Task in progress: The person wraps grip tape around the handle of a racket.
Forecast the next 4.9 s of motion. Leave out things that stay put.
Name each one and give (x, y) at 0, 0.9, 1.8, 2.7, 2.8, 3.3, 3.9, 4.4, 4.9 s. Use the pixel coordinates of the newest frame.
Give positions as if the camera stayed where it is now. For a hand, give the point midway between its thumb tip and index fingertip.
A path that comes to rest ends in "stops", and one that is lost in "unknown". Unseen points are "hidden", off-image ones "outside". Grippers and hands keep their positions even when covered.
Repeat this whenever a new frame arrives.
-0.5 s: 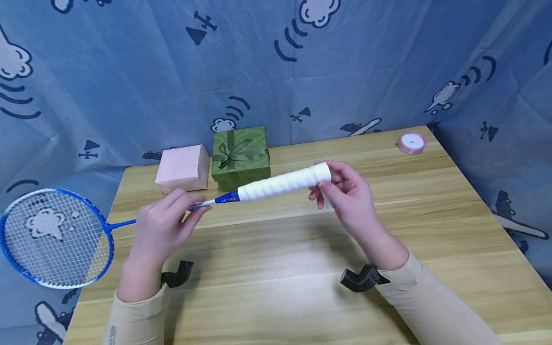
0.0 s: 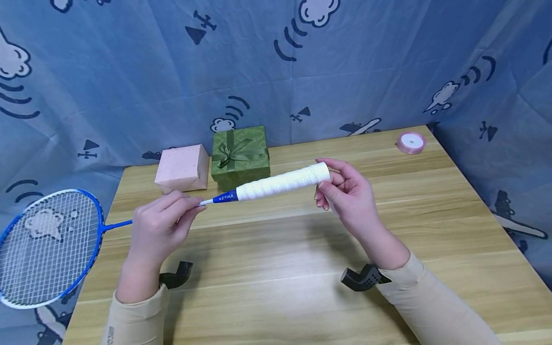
blue and white badminton racket: (191, 206) (188, 210) (185, 212) (188, 210) (188, 209) (190, 209) (190, 209) (194, 210) (202, 213)
white grip tape: (284, 182) (281, 186) (278, 187) (281, 187) (281, 187) (282, 185) (282, 185) (287, 190) (289, 194)
left hand: (213, 206) (211, 210) (212, 211) (212, 210) (212, 210) (214, 209) (214, 209) (220, 211) (228, 211)
right hand: (327, 172) (328, 175) (324, 177) (325, 178) (325, 178) (328, 180) (330, 183) (336, 169) (315, 185)

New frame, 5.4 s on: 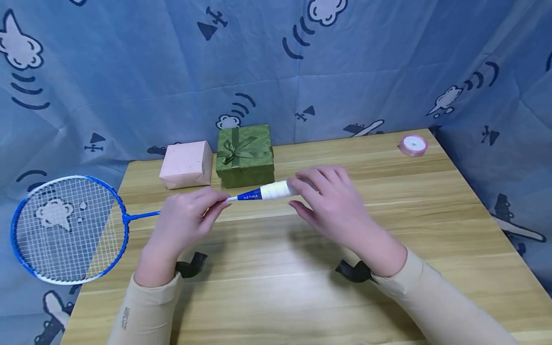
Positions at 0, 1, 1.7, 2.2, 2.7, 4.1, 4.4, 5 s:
blue and white badminton racket: (214, 202) (229, 197) (244, 198) (267, 195) (296, 198) (290, 215) (291, 217) (291, 221)
white grip tape: (299, 187) (320, 183) (333, 183) (360, 181) (393, 188) (378, 203) (376, 205) (375, 208)
left hand: (239, 203) (253, 198) (259, 200) (249, 200) (249, 204) (262, 223) stops
right hand: (299, 193) (277, 192) (287, 191) (310, 189) (341, 195) (340, 211) (340, 213) (339, 216)

